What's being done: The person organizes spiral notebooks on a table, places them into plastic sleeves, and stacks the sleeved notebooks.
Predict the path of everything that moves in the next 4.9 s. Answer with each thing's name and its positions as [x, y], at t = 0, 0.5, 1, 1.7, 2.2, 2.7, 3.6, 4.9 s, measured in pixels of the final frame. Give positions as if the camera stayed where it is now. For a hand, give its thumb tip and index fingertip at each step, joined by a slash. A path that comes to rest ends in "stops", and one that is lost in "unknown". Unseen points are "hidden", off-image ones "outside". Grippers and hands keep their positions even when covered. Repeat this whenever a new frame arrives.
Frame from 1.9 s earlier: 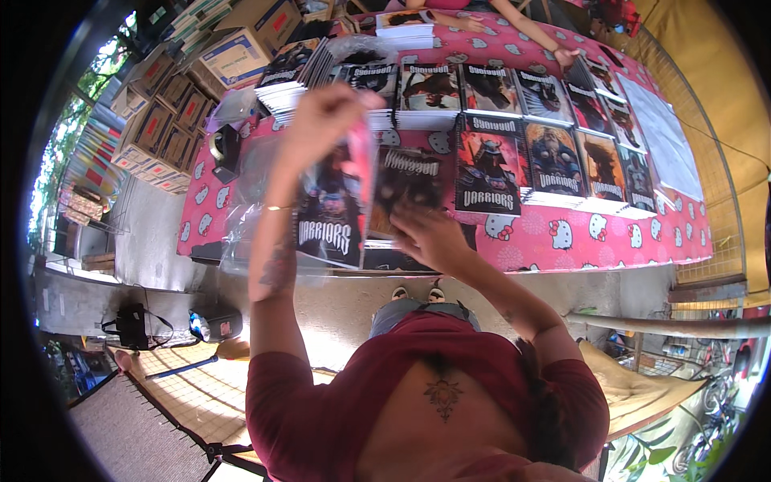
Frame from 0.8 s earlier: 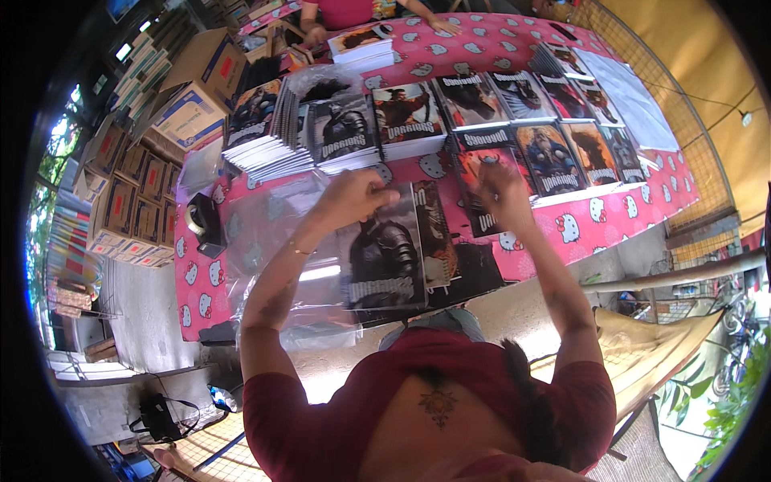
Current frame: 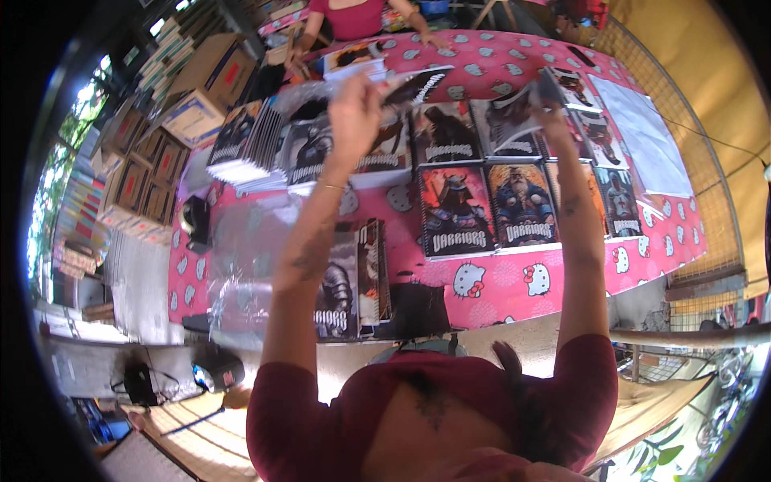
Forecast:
hooded warrior notebook: [416, 87] [319, 295] [329, 270] [329, 270] [329, 270] [329, 270] [329, 270] hidden
feathered warrior notebook: [516, 117] [371, 266] hidden hidden hidden hidden hidden hidden
red and black ninja notebook: [564, 133] [564, 133] [564, 133] [564, 133] [564, 133] [569, 134] [310, 100] [334, 282]
white spartan notebook: [601, 139] [601, 139] [601, 139] [601, 139] [601, 139] [602, 140] [541, 169] hidden
orange warrior notebook: [590, 199] [590, 199] [590, 199] [590, 199] [590, 199] [590, 199] hidden [591, 132]
left hand: [387, 82]/[386, 72] [327, 239]/[327, 208] [301, 274]/[291, 259] [293, 238]/[305, 231] [309, 228]/[298, 211] [564, 155]/[548, 144] [220, 31]/[201, 3] [559, 155]/[558, 146]
right hand: [543, 115]/[560, 104] [379, 277]/[399, 241] [353, 218]/[385, 181] [383, 200]/[387, 196] [427, 184]/[450, 163] [617, 140]/[632, 141] [585, 190]/[592, 168] [606, 212]/[617, 196]

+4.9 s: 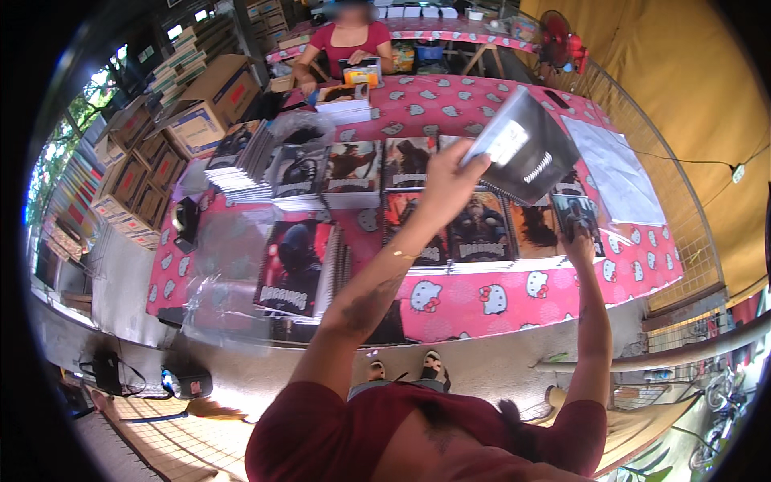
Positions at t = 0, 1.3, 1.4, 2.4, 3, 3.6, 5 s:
orange warrior notebook: [524, 147] [287, 272] [287, 272] hidden hidden hidden hidden
blue crusader notebook: [576, 219] [324, 271] [324, 271] hidden hidden hidden hidden
red samurai notebook: [410, 223] [410, 223] [412, 227] [295, 267] [295, 267] hidden hidden
viking notebook: [479, 227] [485, 221] [486, 219] [360, 260] hidden hidden hidden
gray knight notebook: [299, 170] [299, 170] [299, 170] [299, 170] [246, 148] [303, 255] [282, 258]
tan swordsman notebook: [353, 166] [353, 166] [353, 166] [353, 166] [328, 255] hidden hidden
left hand: [488, 165]/[488, 158] [386, 310]/[368, 263] [420, 292]/[411, 254] [270, 208]/[263, 178] [216, 205]/[218, 188] [276, 235]/[279, 228] [415, 151]/[407, 145]
right hand: [564, 235]/[575, 219] [450, 229]/[462, 218] [454, 228]/[471, 217] [350, 192]/[344, 167] [355, 218]/[338, 210] [314, 232]/[342, 215] [454, 159]/[461, 159]

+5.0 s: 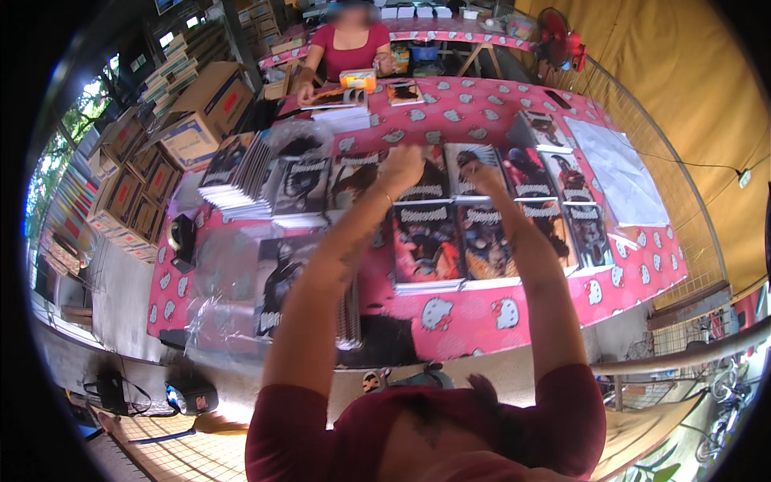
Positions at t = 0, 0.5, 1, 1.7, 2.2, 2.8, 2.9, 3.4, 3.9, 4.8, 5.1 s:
hooded warrior notebook: [424, 172] [417, 169] [155, 181] [295, 286] [295, 286] [295, 286] [295, 286] [295, 286] hidden hidden hidden
feathered warrior notebook: [473, 169] [478, 165] [334, 243] hidden hidden hidden hidden hidden hidden hidden hidden
red and black ninja notebook: [528, 172] [528, 172] [528, 172] [528, 172] [525, 171] [529, 173] [525, 160] [228, 119] [289, 280] stops
white spartan notebook: [567, 176] [567, 176] [567, 176] [567, 176] [569, 176] [599, 156] [599, 163] [497, 184] hidden hidden hidden
orange warrior notebook: [551, 235] [551, 235] [551, 235] [551, 235] [551, 235] [551, 235] [551, 235] [551, 235] [551, 235] [574, 229] [537, 231]
blue crusader notebook: [589, 236] [589, 236] [589, 236] [589, 236] [589, 236] [589, 236] [589, 236] [589, 236] [589, 236] [602, 238] [557, 286]
left hand: [422, 165]/[413, 158] [414, 174]/[399, 159] [178, 186]/[180, 162] [502, 205]/[493, 192] [518, 181]/[501, 169] [519, 175]/[507, 161] [523, 161]/[518, 158] [239, 44]/[242, 21] [270, 273]/[265, 254] [555, 249]/[555, 239] [532, 310]/[533, 238]
right hand: [460, 170]/[467, 169] [467, 155]/[472, 153] [375, 243]/[364, 235] [514, 181]/[521, 168] [546, 182]/[555, 172] [607, 178]/[608, 170] [609, 183]/[609, 176] [509, 212]/[514, 193] [333, 279]/[347, 247] [605, 238]/[614, 229] [512, 277]/[532, 236]

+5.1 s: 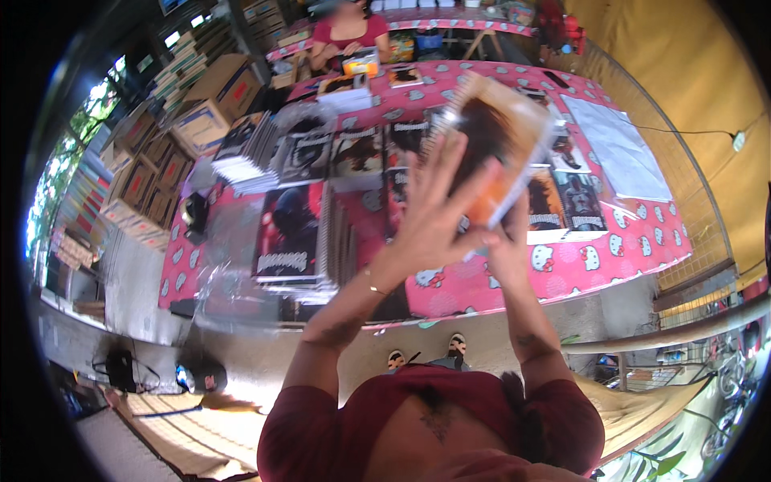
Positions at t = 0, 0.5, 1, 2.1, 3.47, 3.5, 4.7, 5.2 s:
orange warrior notebook: [488, 151] [274, 233] [274, 233] hidden hidden hidden hidden hidden
blue crusader notebook: [512, 199] [289, 238] [289, 238] hidden hidden hidden hidden hidden
red samurai notebook: [404, 199] [404, 199] [402, 206] [342, 253] hidden hidden hidden hidden
viking notebook: [487, 203] [487, 203] [503, 200] [383, 216] hidden hidden hidden hidden
gray knight notebook: [306, 155] [306, 155] [306, 155] [312, 160] [267, 227] [267, 227] [286, 217] [282, 222]
tan swordsman notebook: [358, 151] [358, 151] [358, 151] [360, 153] [281, 277] [281, 277] hidden hidden
left hand: [501, 238]/[493, 165] [339, 235]/[314, 201] [415, 241]/[409, 214] [304, 182]/[309, 169] [250, 243]/[224, 211] [269, 268]/[243, 234] [333, 308]/[323, 282] [268, 279]/[254, 248]
right hand: [483, 211]/[502, 175] [373, 239]/[395, 206] [525, 216]/[528, 208] [381, 166]/[379, 159] [299, 149]/[324, 127] [286, 155]/[310, 130] [264, 181]/[294, 160] [317, 135]/[329, 130]

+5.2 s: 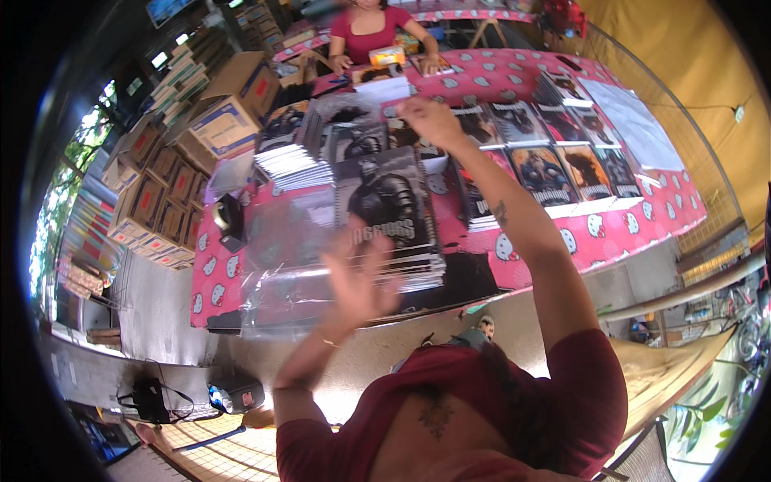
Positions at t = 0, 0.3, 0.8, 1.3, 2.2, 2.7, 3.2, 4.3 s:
hooded warrior notebook: [475, 124] [475, 124] [469, 123] [443, 144] [359, 216] [359, 216] [359, 216] hidden
feathered warrior notebook: [517, 122] [517, 122] [531, 118] [453, 116] hidden hidden hidden hidden
red and black ninja notebook: [559, 123] [559, 123] [559, 123] [559, 123] [559, 123] [553, 124] [329, 39] [380, 199]
white spartan notebook: [594, 125] [594, 125] [594, 125] [594, 125] [594, 125] [615, 95] [468, 129] hidden
orange warrior notebook: [584, 172] [584, 172] [584, 172] [584, 172] [584, 172] [584, 172] [584, 172] [590, 134]
left hand: [398, 261]/[382, 226] [467, 58]/[450, 51] [444, 120]/[430, 123] unknown
right hand: [401, 114]/[404, 112] [527, 120]/[534, 119] [534, 115]/[540, 107] [482, 142]/[477, 95] [633, 99]/[639, 87] [616, 114]/[628, 109] [527, 123]/[529, 91] [594, 177]/[600, 164]

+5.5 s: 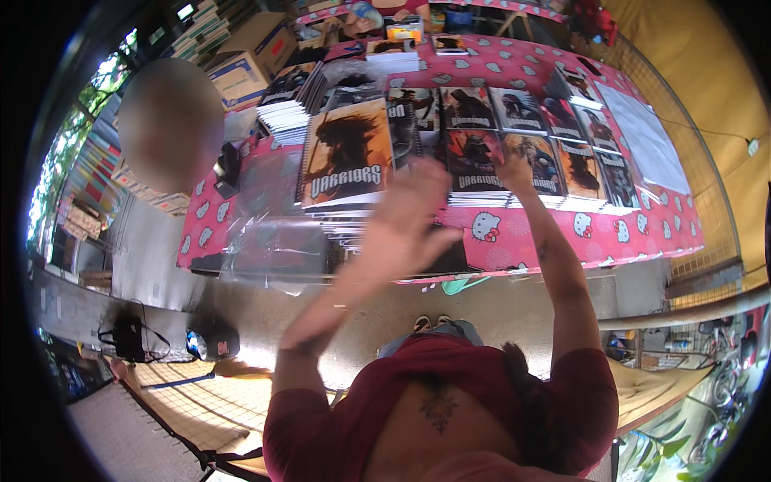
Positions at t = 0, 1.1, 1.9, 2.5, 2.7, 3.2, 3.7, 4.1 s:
viking notebook: [530, 163] [397, 143] [397, 143] hidden hidden hidden hidden hidden
gray knight notebook: [353, 112] [353, 112] [275, 41] [331, 148] [336, 148] [336, 148] [331, 155] [345, 144]
tan swordsman notebook: [417, 108] [417, 108] [395, 69] hidden hidden hidden hidden hidden
left hand: [458, 235]/[443, 176] [311, 193]/[315, 168] [263, 72]/[262, 60] [314, 128]/[302, 117] [300, 130]/[295, 128] [339, 163]/[318, 132] [372, 197]/[358, 170] [295, 130]/[293, 117]
right hand: [498, 160]/[501, 148] [439, 115]/[419, 101] [408, 89]/[401, 77] [369, 88]/[391, 78] [394, 87]/[393, 96] [345, 76]/[364, 58] [328, 109]/[346, 98] [405, 78]/[415, 76]

